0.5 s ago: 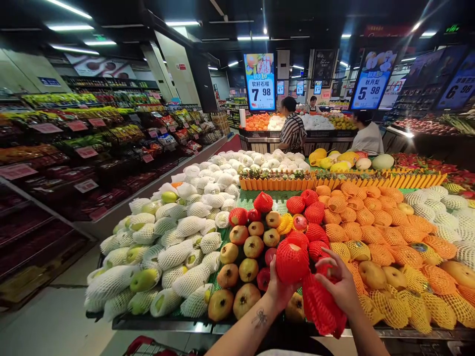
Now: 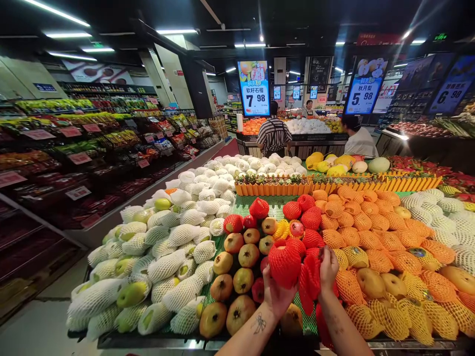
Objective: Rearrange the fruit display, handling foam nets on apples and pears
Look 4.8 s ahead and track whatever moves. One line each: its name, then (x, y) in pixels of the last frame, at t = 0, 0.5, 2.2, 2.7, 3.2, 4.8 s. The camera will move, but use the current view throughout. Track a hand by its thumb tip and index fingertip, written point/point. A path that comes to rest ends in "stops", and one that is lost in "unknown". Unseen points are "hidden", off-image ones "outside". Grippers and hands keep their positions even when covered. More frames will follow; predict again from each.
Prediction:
bunch of red foam nets: (310, 279) (341, 303) (326, 315) (252, 348) outside outside
pink-yellow pomegranate: (284, 264) (318, 273) (336, 289) (292, 261) (283, 264) (283, 262)
left hand: (270, 262)/(289, 256) (295, 275)/(326, 275) (306, 287)/(304, 301) unknown
right hand: (326, 248)/(321, 255) (340, 252)/(332, 245) (329, 294)/(323, 276) (287, 268)/(295, 258) (279, 271)/(288, 251) (285, 274)/(288, 268)

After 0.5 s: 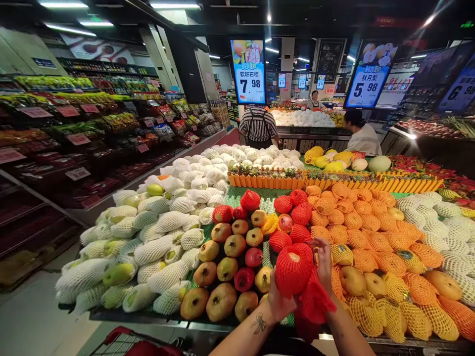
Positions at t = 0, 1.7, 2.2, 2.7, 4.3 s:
bunch of red foam nets: (315, 300) (298, 311) (216, 337) outside outside
pink-yellow pomegranate: (294, 269) (311, 286) (275, 254) (267, 256) (266, 255)
left hand: (273, 269)/(304, 272) (281, 282)/(279, 295) unknown
right hand: (320, 250)/(314, 242) (306, 289)/(304, 271) (269, 261)/(279, 251) (263, 263)/(274, 244) (268, 266)/(272, 260)

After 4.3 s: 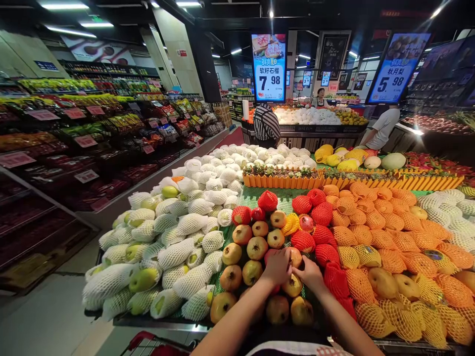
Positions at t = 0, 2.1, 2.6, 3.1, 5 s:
yellow foam net: (291, 223) outside outside stops
pale yellow pomegranate: hidden hidden (318, 280) (293, 281) (292, 237)
single red foam net: hidden hidden (305, 282) (292, 274) hidden
left hand: (290, 270)/(292, 257) outside (202, 322)/(205, 325) (271, 265)/(291, 264) unknown

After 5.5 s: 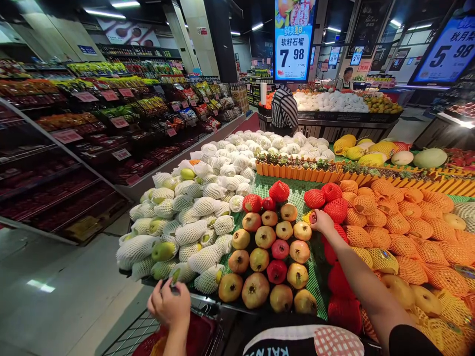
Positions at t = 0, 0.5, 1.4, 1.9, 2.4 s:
pink-red apple: (313, 218) (315, 223) (276, 253) (252, 271) hidden
small red apple: (280, 249) (280, 249) (279, 249) (283, 242) (299, 191)
left hand: (182, 283)/(176, 276) (272, 255)/(267, 242) unknown
right hand: (313, 225)/(313, 216) (312, 223)/(316, 215) (274, 258)/(283, 250) (276, 251)/(285, 246) (298, 201)/(302, 192)

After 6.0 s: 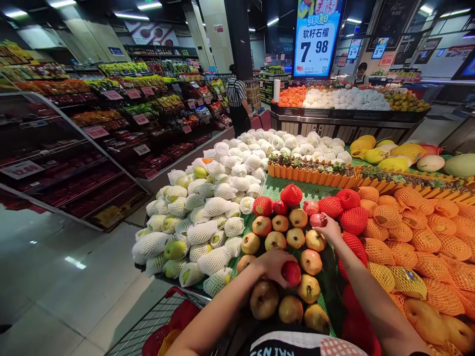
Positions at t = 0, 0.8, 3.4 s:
pink-yellow pomegranate: (311, 261) (311, 261) (294, 257)
pink-red apple: (318, 222) (314, 222) (325, 239)
dark red apple: (291, 273) hidden (275, 196)
right hand: (313, 227)/(319, 215) (311, 224)/(315, 213) (292, 263)/(295, 256)

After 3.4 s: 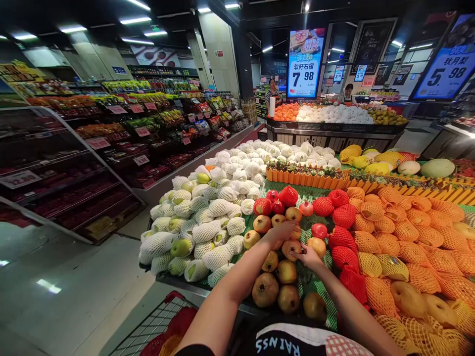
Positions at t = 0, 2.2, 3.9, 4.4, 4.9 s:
pink-red apple: (319, 231) (319, 231) (316, 237) (318, 221) (317, 221)
left hand: (292, 235)/(300, 235) (318, 320)/(311, 300) (320, 242)/(314, 237) (320, 225)/(319, 215) (318, 226)/(321, 219)
right hand: (290, 253)/(293, 248) (321, 288)/(333, 295) (350, 279)/(347, 282) (359, 289)/(351, 286) (357, 299)/(354, 284)

